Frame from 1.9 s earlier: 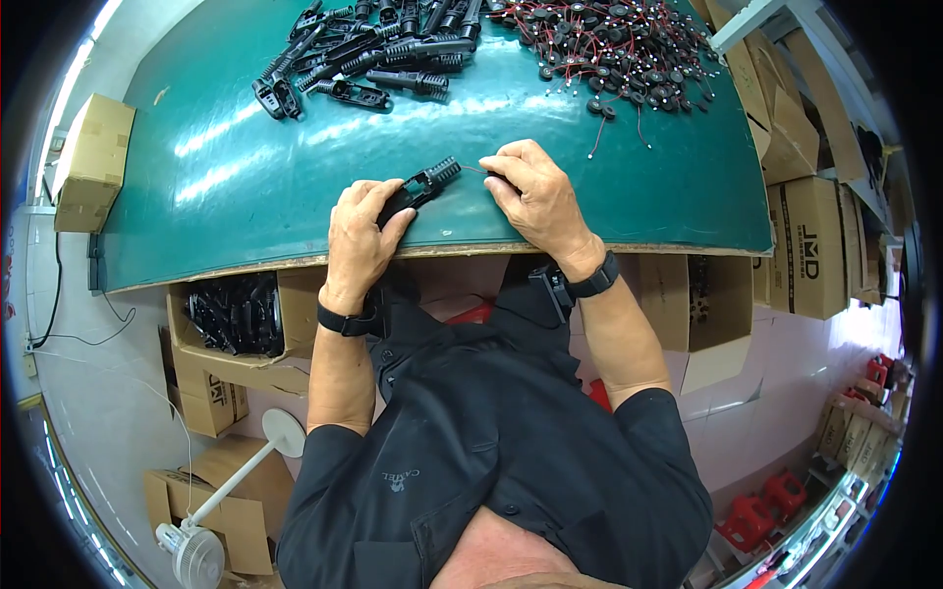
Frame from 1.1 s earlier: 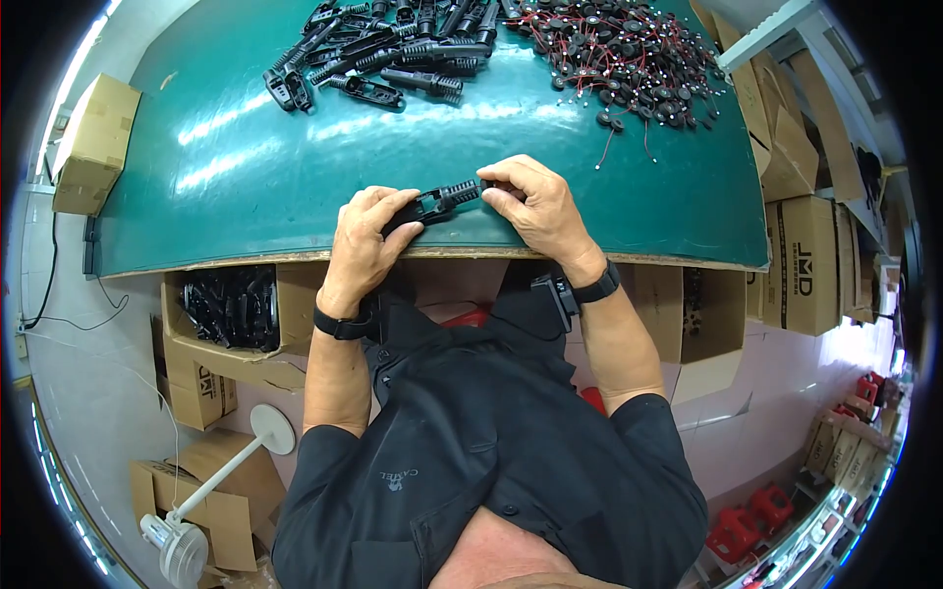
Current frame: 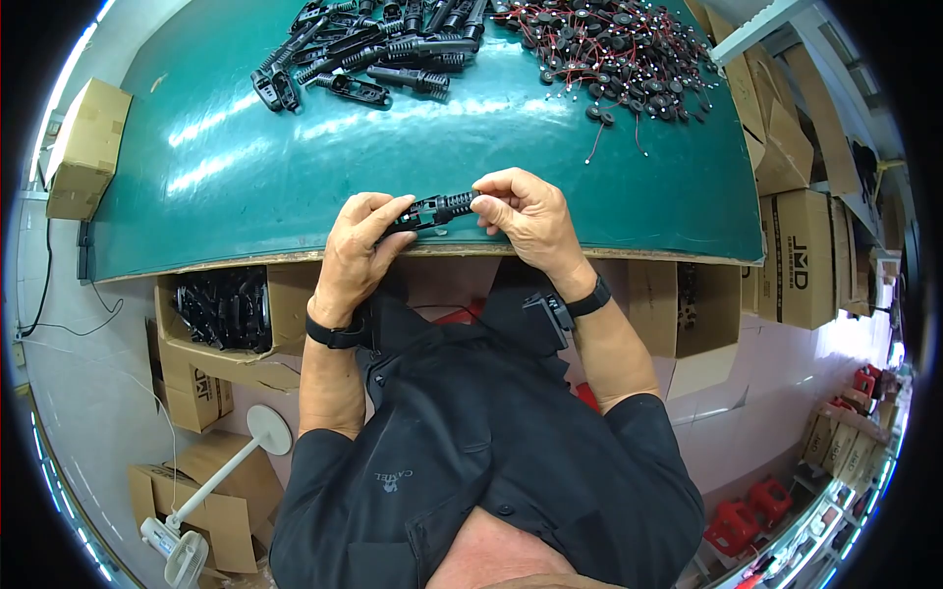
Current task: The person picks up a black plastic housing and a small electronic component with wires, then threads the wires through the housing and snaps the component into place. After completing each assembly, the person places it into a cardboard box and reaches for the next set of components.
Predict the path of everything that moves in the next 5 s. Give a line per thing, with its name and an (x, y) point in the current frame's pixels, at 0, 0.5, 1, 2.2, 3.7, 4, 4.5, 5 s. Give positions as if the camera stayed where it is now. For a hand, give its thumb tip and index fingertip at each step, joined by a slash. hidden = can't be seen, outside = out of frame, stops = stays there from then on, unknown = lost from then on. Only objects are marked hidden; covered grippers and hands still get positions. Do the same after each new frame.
black plastic housing: (427, 214) (430, 217) (425, 221) (285, 202) hidden hidden hidden hidden
black plastic housing: (408, 78) (408, 78) (408, 78) (408, 78) (450, 154) (433, 182) (427, 191) (414, 193)
round black component with red wires: (479, 199) (482, 203) (475, 210) (324, 189) hidden hidden hidden hidden
round black component with red wires: (606, 119) (606, 119) (606, 119) (606, 119) (606, 119) (608, 120) (588, 128) (539, 140)
left hand: (408, 238)/(410, 198) (411, 242)/(416, 200) (403, 247)/(410, 206) (275, 219)/(265, 199) (399, 181)/(402, 138) (409, 203)/(416, 172) (409, 210)/(406, 175) (406, 217)/(399, 185)
right hand: (472, 203)/(474, 191) (479, 211)/(479, 200) (476, 219)/(470, 200) (479, 214)/(473, 193) (481, 160)/(484, 136) (590, 119)/(602, 108) (576, 134)/(586, 123) (528, 145)/(539, 128)

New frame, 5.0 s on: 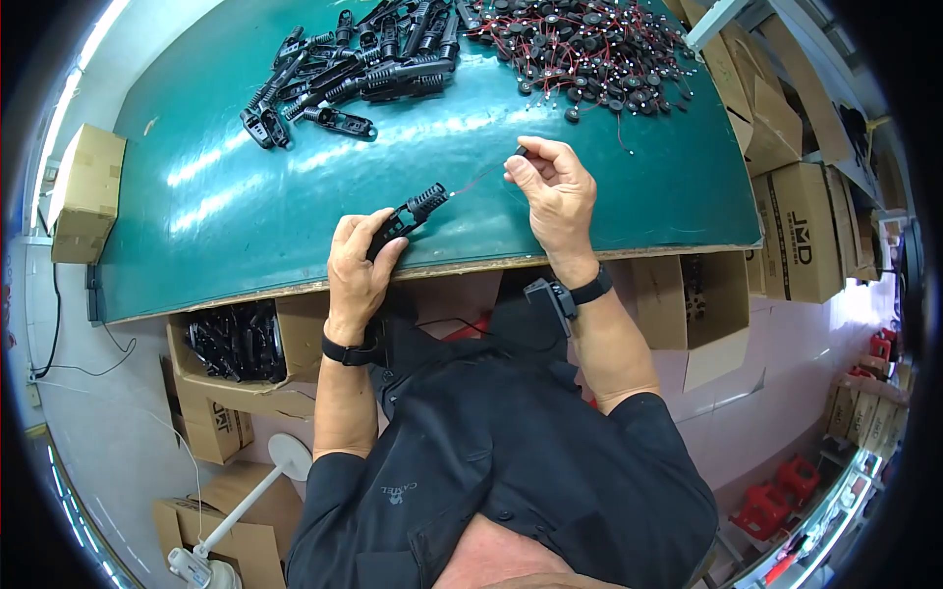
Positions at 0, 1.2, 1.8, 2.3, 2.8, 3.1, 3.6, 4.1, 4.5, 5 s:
black plastic housing: (407, 218) (411, 218) (411, 221) (416, 224) (418, 225) (418, 225) (417, 228) (417, 231) (416, 234) (413, 239)
round black component with red wires: (520, 153) (466, 171) (453, 190) (459, 198) (459, 201) (459, 202) (462, 205) (461, 210) (460, 213) (458, 222)
right hand: (510, 159)/(519, 141) (459, 183)/(466, 163) (450, 202)/(451, 184) (458, 207)/(453, 192) (462, 210)/(454, 193) (462, 212)/(454, 195) (463, 219)/(455, 200) (462, 222)/(456, 205) (462, 225)/(456, 209) (458, 234)/(459, 215)

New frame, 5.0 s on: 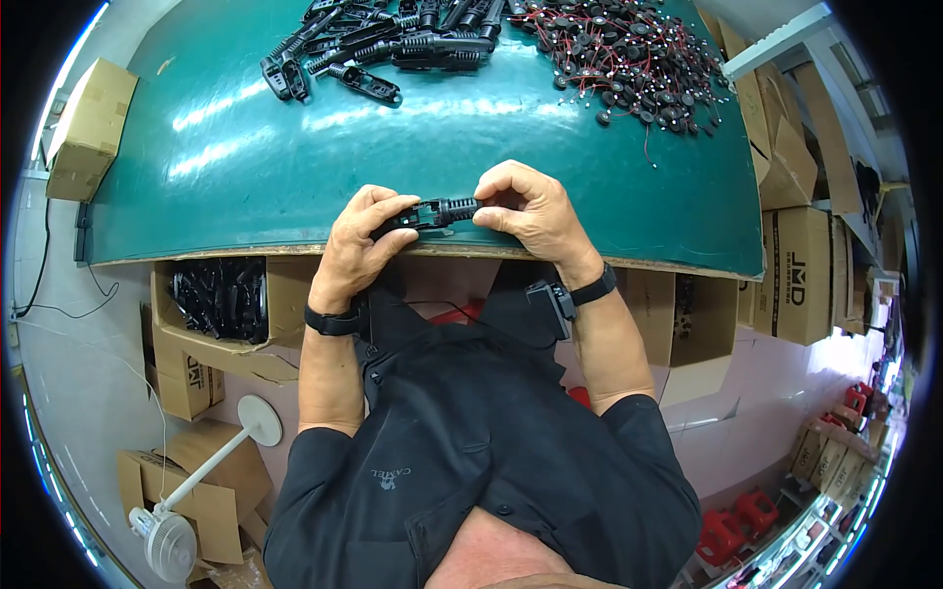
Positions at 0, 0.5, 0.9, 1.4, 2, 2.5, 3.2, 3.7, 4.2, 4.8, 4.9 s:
black plastic housing: (427, 215) (348, 173) (362, 161) (355, 164) hidden hidden hidden hidden hidden hidden hidden
black plastic housing: (365, 84) (365, 84) (365, 84) (365, 84) (365, 84) (353, 85) (351, 153) (355, 171) (391, 201) stops
round black component with red wires: (479, 205) (394, 171) (396, 170) (391, 171) hidden hidden hidden hidden hidden hidden hidden
round black component with red wires: (603, 118) (603, 118) (603, 118) (603, 118) (603, 118) (606, 115) (554, 166) (553, 168) (525, 174) (513, 190) (514, 191)
left hand: (413, 238)/(416, 197) (342, 191)/(341, 157) (356, 176)/(362, 145) (345, 186)/(347, 156) (261, 192)/(252, 153) (364, 131)/(366, 116) (343, 183)/(346, 166) (344, 191)/(343, 165) (380, 221)/(378, 187) stops
right hand: (475, 217)/(479, 198) (469, 217)/(468, 187) (472, 219)/(472, 190) (470, 216)/(469, 191) (547, 145)/(555, 131) (583, 140)/(586, 127) (549, 174)/(556, 159) (549, 173)/(552, 158) (515, 178)/(516, 165) (503, 196)/(502, 188) (502, 198)/(500, 190)

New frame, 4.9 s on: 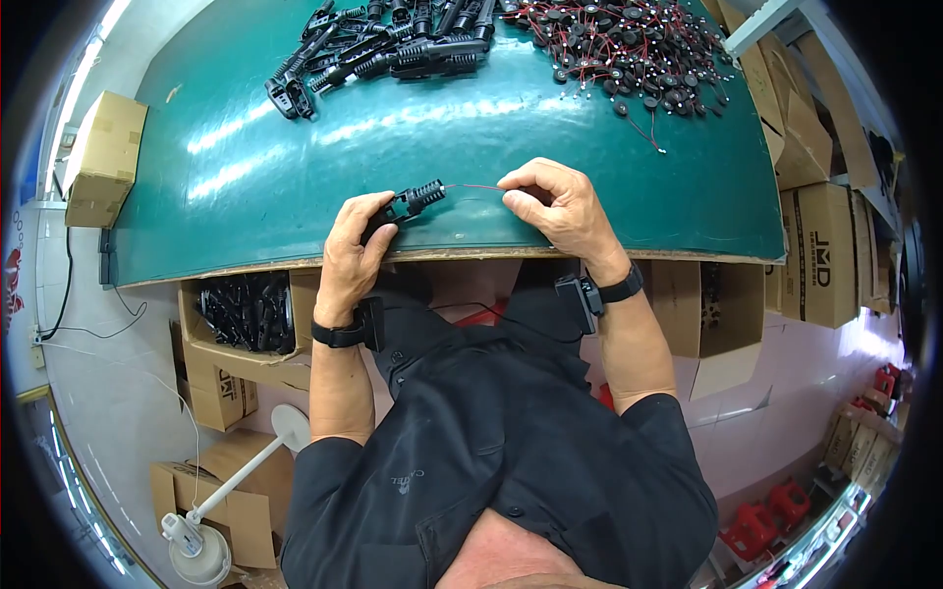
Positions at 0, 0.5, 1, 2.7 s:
round black component with red wires: (519, 190) (500, 199) (476, 202) (461, 206)
right hand: (507, 198)/(505, 190) (488, 207)/(486, 199) (468, 211)/(469, 196) (461, 212)/(447, 191)

